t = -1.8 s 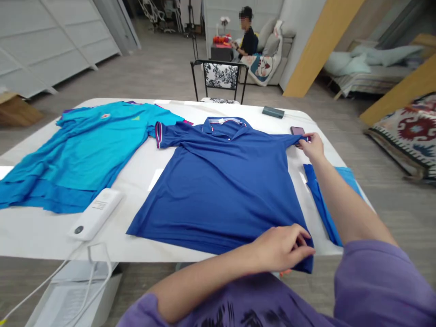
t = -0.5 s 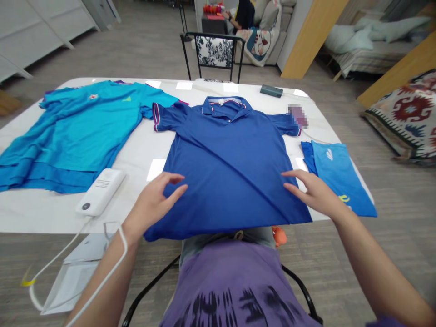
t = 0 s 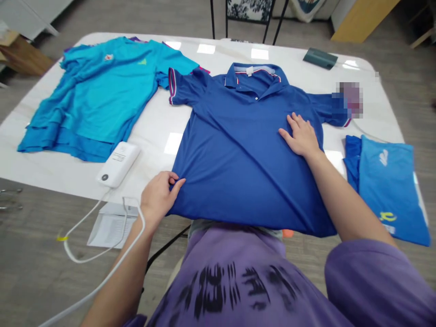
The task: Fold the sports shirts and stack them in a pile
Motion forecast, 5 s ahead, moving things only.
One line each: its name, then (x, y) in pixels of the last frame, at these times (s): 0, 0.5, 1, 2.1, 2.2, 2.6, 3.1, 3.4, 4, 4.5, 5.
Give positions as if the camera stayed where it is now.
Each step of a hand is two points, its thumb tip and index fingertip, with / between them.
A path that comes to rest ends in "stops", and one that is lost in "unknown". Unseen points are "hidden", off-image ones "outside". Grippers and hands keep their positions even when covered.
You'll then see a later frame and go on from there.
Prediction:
navy blue polo shirt: (251, 145) (248, 145) (249, 145) (247, 149) (247, 149) (247, 149) (247, 149) (241, 155) (240, 160) (242, 155) (264, 155)
left hand: (184, 180)/(176, 180) (168, 189)/(163, 188) (166, 213)/(156, 210) (204, 81)/(187, 78) (202, 79)/(186, 75) (210, 156)/(202, 137) (172, 194)/(166, 179) (165, 206)/(158, 201) (168, 227)/(168, 228) (186, 236)/(185, 235) (264, 231)/(267, 223)
right hand: (280, 131)/(286, 115) (281, 130)/(288, 114) (292, 178)/(297, 154) (310, 94)/(328, 85) (306, 100)/(322, 91) (285, 149)/(294, 124) (274, 170)/(282, 148) (182, 117)/(191, 113) (163, 79)/(171, 80) (210, 32)/(215, 35) unknown

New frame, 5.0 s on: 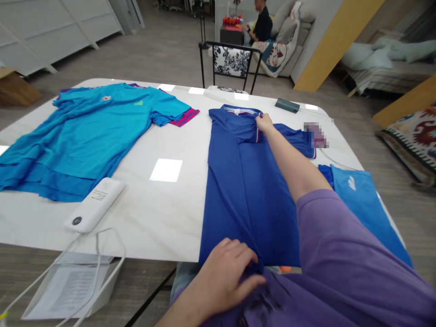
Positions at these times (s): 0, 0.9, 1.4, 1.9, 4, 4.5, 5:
navy blue polo shirt: (252, 186) (246, 182) (253, 187) (253, 187) (236, 183) (238, 182) (236, 174)
left hand: (259, 275)/(261, 264) (229, 235)/(226, 203) (230, 242)/(226, 213) (302, 265)/(303, 249) (223, 253)/(232, 242) (235, 114)/(223, 121) (219, 115)/(216, 113)

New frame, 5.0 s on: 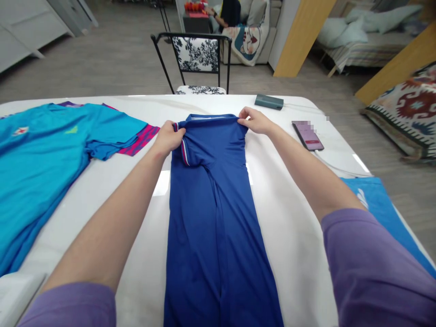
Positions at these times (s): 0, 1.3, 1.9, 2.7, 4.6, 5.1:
navy blue polo shirt: (217, 209) (211, 255) (209, 299) (210, 193) outside (385, 252)
left hand: (183, 131)/(179, 128) outside outside (155, 136)/(161, 142) unknown
right hand: (237, 123)/(237, 121) outside outside (234, 139)/(241, 127) unknown

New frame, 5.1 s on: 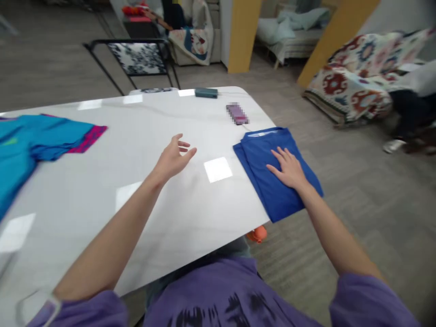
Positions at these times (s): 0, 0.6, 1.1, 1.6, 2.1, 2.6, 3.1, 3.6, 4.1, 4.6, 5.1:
turquoise sports T-shirt: (17, 150) (17, 150) outside outside (64, 186) (177, 173) (156, 179) (161, 188) (163, 186) (163, 186) (137, 200)
left hand: (196, 151)/(184, 136) outside outside outside (114, 218)/(117, 216) (185, 215)/(188, 206) (98, 267)/(100, 261) (84, 307)/(84, 304) (110, 150)/(104, 142) (93, 189)/(79, 188) (93, 283)/(88, 288)
right hand: (270, 167)/(273, 152) (133, 167)/(137, 164) (62, 144)/(68, 140) (52, 122)/(55, 120) (152, 118)/(152, 115) (221, 126)/(222, 119) (230, 226)/(229, 214) (239, 234)/(238, 230) (196, 125)/(203, 119) (143, 133)/(148, 128) (85, 159)/(86, 153)

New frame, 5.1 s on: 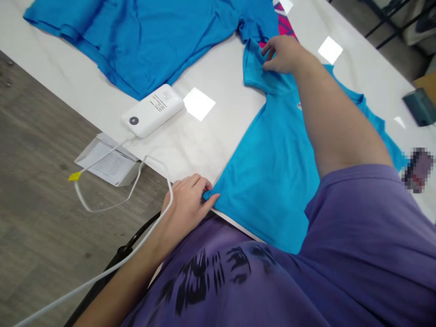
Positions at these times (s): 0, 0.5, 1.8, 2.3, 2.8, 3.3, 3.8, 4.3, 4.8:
turquoise sports T-shirt: (279, 163) (280, 165) (298, 187) (300, 178) (319, 180) (321, 183) (322, 182) (322, 182) (313, 184)
left hand: (218, 195)/(211, 193) (215, 192)/(216, 193) (288, 212)/(297, 203) (265, 196)/(261, 202) (262, 230)/(262, 215) (250, 225)/(251, 220) (295, 221)/(307, 204) (311, 247)/(320, 232) (327, 282)/(331, 280)
right hand: (265, 68)/(270, 63) (256, 67)/(257, 55) (379, 122)/(376, 119) (338, 71)/(341, 73) (338, 132)/(340, 128) (278, 248)/(275, 237) (302, 245)/(302, 235) (413, 164)/(415, 160) (411, 163)/(423, 158)

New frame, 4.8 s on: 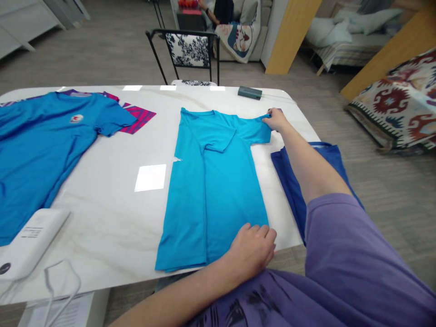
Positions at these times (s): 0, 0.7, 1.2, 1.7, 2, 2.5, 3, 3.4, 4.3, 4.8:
turquoise sports T-shirt: (215, 182) (189, 186) (195, 188) (201, 185) (200, 192) (196, 184) (196, 184) (196, 184) (206, 200) (209, 181)
left hand: (273, 248)/(273, 243) (178, 254)/(186, 241) (180, 240)/(182, 232) (178, 224)/(180, 215) (209, 183)/(206, 159) (199, 137)/(196, 125) (194, 177)/(197, 161) (179, 287)/(186, 259) (142, 231)/(159, 212) (188, 151)/(176, 147)
right hand: (263, 121)/(265, 115) (179, 108)/(186, 97) (189, 137)/(189, 134) (215, 112)/(216, 108) (216, 111)/(222, 112) (209, 121)/(211, 115) (201, 271)/(195, 230) (223, 279)/(211, 258) (232, 232)/(231, 210) (219, 151)/(230, 150)

